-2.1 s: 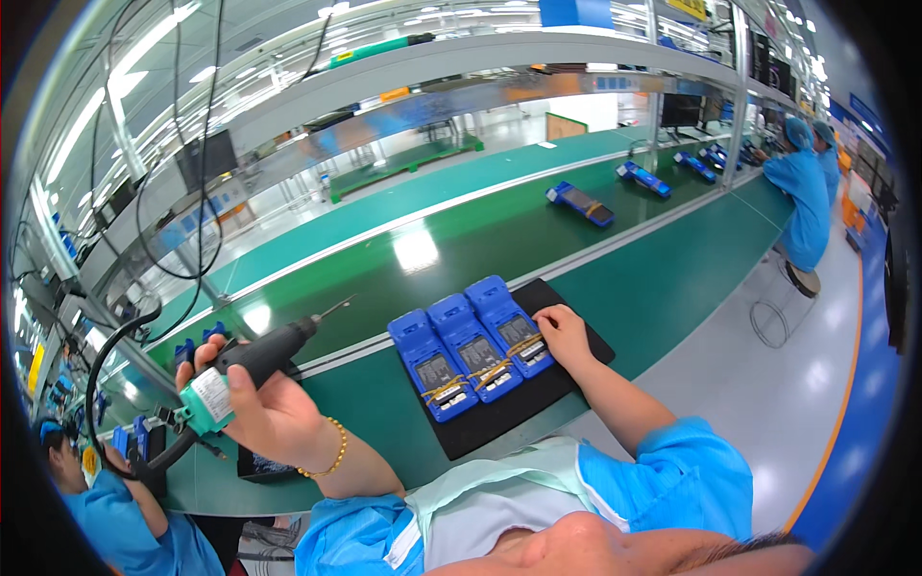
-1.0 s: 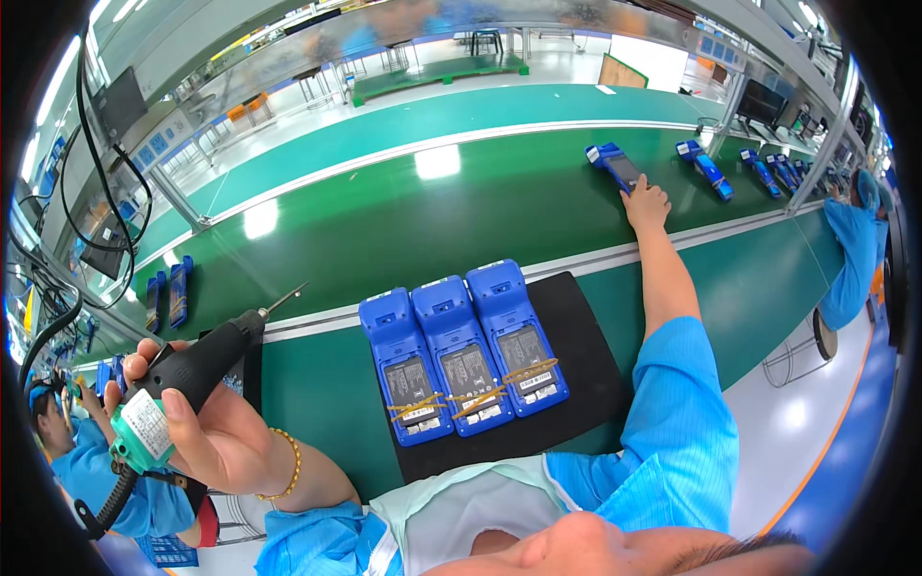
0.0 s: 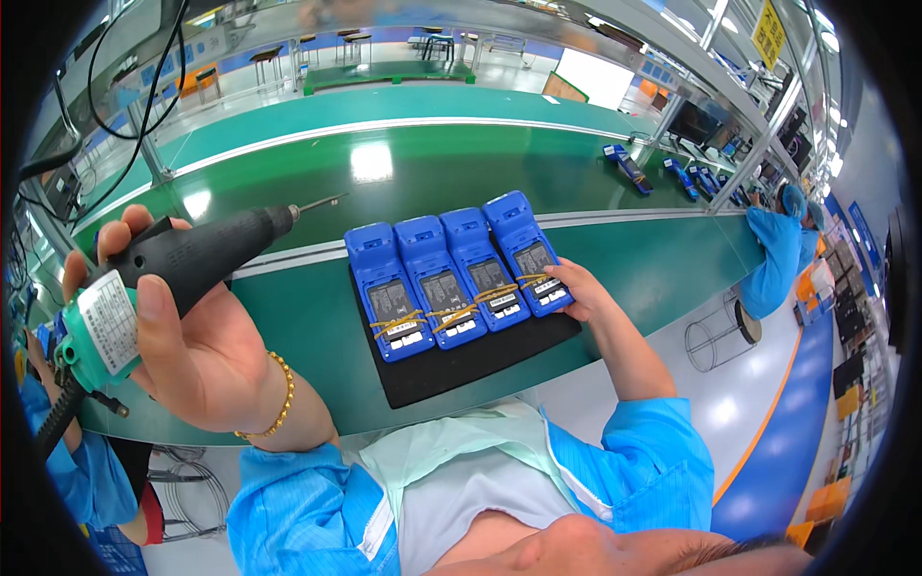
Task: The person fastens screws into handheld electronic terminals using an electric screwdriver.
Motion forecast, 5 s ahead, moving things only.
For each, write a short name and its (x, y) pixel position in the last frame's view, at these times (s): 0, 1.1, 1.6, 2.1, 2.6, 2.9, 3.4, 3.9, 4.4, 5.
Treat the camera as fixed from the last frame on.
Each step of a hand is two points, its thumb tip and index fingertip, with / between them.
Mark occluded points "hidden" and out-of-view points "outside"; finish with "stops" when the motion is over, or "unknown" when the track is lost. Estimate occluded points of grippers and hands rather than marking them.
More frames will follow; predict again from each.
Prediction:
black and teal electric screwdriver: (170, 274) (153, 275) (150, 282) (146, 287) (148, 286) (149, 285) (148, 284) (142, 291) (143, 293) (152, 287)
left hand: (144, 295)/(81, 259) (82, 299)/(33, 288) (94, 333)/(59, 288) (87, 337)/(56, 289) unknown
right hand: (547, 267)/(536, 263) (536, 307)/(525, 285) (535, 307)/(527, 292) (528, 292)/(524, 282) (530, 280)/(528, 271) (497, 306)/(493, 271) (497, 337)/(481, 305) (497, 336)/(490, 317) stops

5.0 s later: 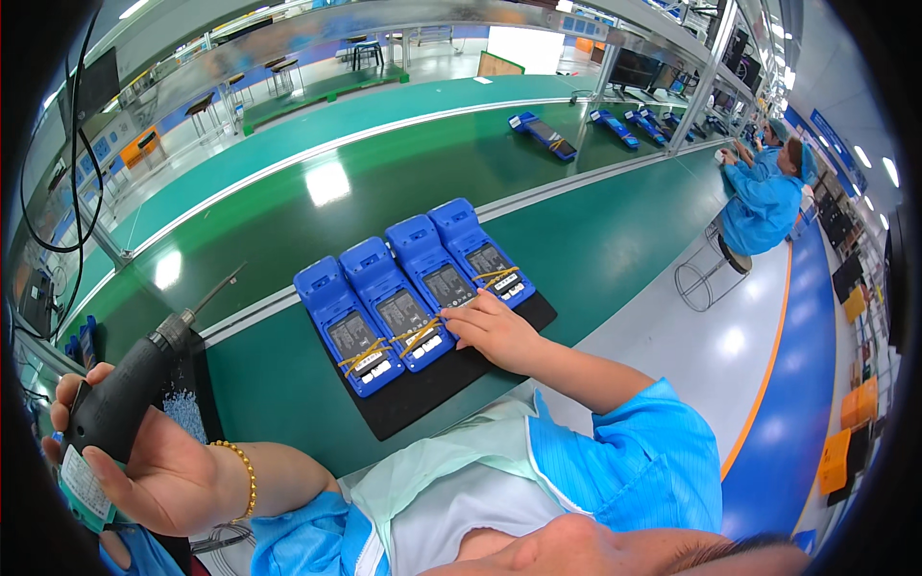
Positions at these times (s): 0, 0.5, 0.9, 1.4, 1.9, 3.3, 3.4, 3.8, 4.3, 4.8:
black and teal electric screwdriver: (118, 403) (117, 404) (120, 407) (115, 418) (108, 431) (106, 435) (106, 433) (106, 437) (112, 433) (112, 425)
right hand: (466, 344)/(451, 327) (471, 341)/(462, 275) (477, 341)/(479, 292) (478, 338)/(484, 293) (443, 373)/(417, 310) (364, 402)/(343, 386) (370, 402)/(344, 389) (380, 397)/(346, 361) (378, 398)/(353, 380) (423, 373)/(401, 318)

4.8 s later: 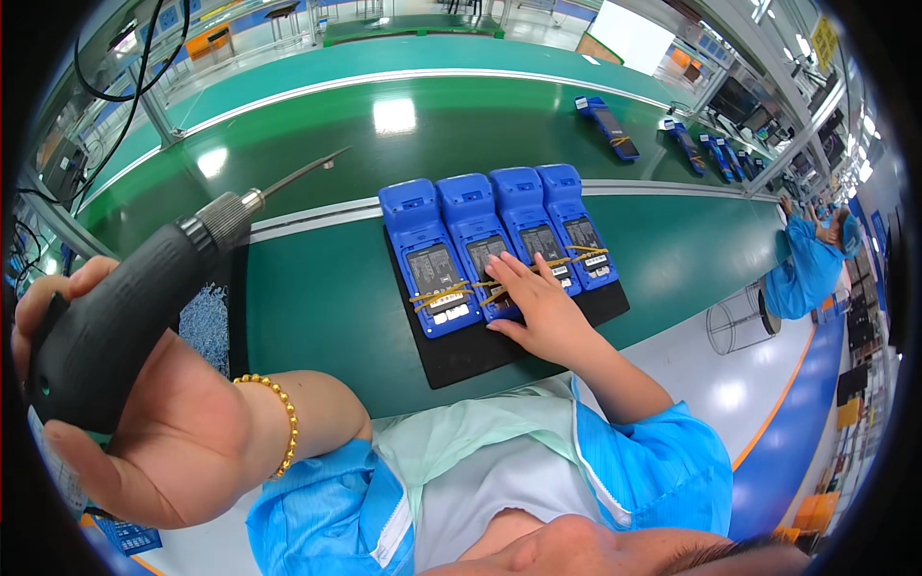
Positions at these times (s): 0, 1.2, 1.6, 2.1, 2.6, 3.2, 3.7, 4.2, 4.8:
black and teal electric screwdriver: (122, 320) (121, 327) (529, 341) (562, 249) (604, 178) (490, 157) (461, 190) (445, 197) (447, 202)
right hand: (494, 326)/(492, 263) (491, 323)/(487, 285) (498, 333)/(553, 249) (519, 294)/(559, 179) (546, 244)/(549, 130) (473, 186)/(456, 136) (436, 221)/(430, 174) (424, 231)/(421, 186) (453, 266)/(414, 200)

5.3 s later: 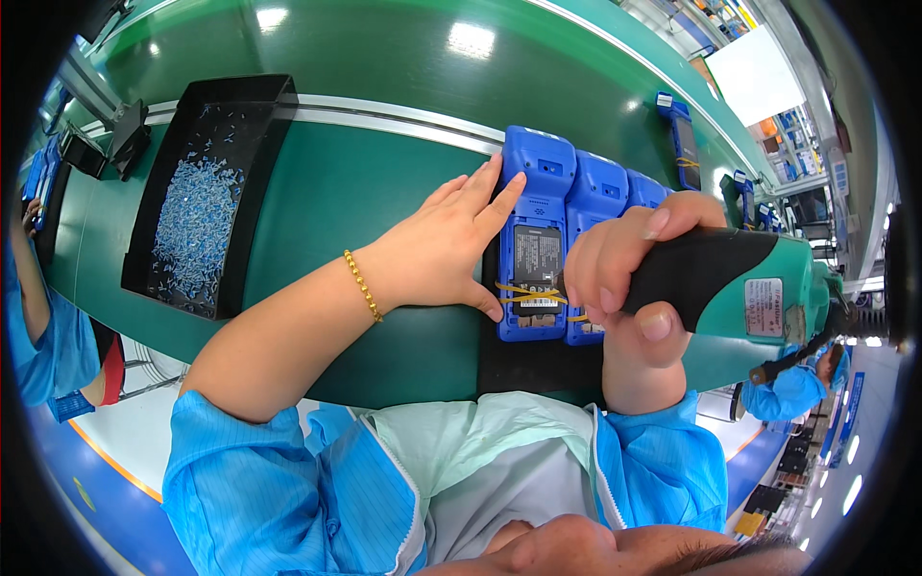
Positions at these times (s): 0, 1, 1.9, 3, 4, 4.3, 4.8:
black and teal electric screwdriver: (720, 281) (723, 297) (719, 272) (730, 280) (787, 290) (764, 287) (744, 279)
right hand: (648, 326)/(660, 208) (665, 357)/(679, 251) (683, 366)/(668, 243) (626, 328)/(661, 262) (725, 324)/(739, 244) (684, 296)/(707, 240) (653, 290)/(678, 246)

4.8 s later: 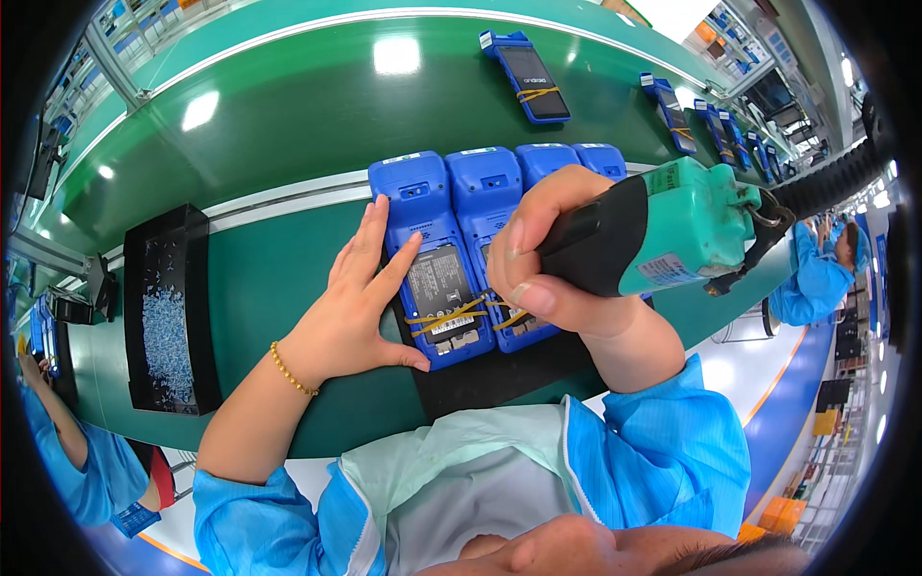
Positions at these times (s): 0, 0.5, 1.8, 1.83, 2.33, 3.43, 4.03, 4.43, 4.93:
black and teal electric screwdriver: (634, 235) (623, 253) (666, 252) (674, 253) (755, 348) (639, 253) (644, 264) (655, 268) (705, 270)
right hand: (502, 296)/(513, 236) (488, 312)/(507, 261) (529, 312)/(539, 239) (542, 311)/(549, 236) (659, 396)/(664, 283) (520, 300)/(546, 253) (528, 306)/(555, 261) (534, 314)/(560, 262) (601, 289)/(626, 233)

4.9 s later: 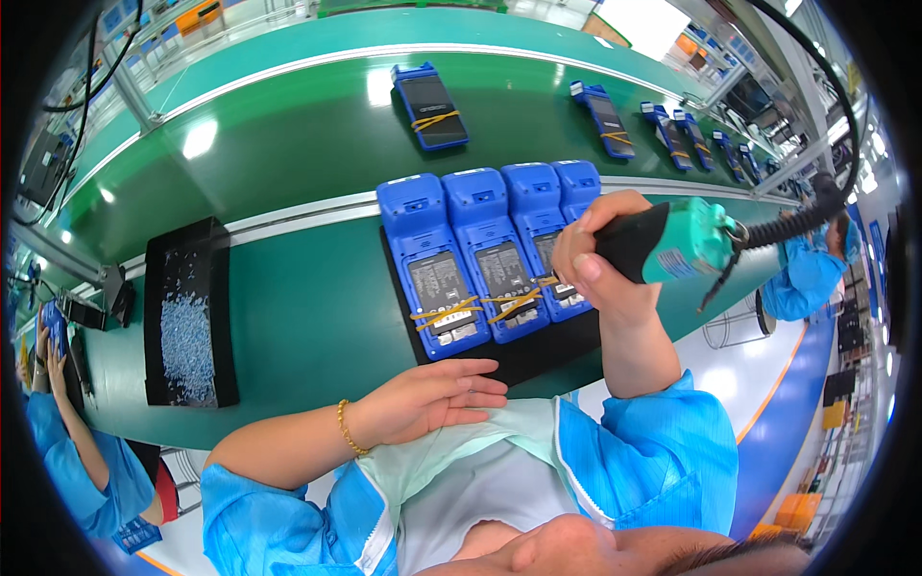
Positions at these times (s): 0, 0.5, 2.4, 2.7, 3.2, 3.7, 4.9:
black and teal electric screwdriver: (655, 242) (640, 238) (635, 236) (634, 236) (629, 239) (644, 237) (641, 229)
right hand: (571, 267)/(586, 221) (567, 252)/(579, 218) (560, 255)/(580, 228) (559, 254)/(581, 230) (555, 256)/(578, 231) (564, 259)/(579, 221) (571, 247)/(593, 226)

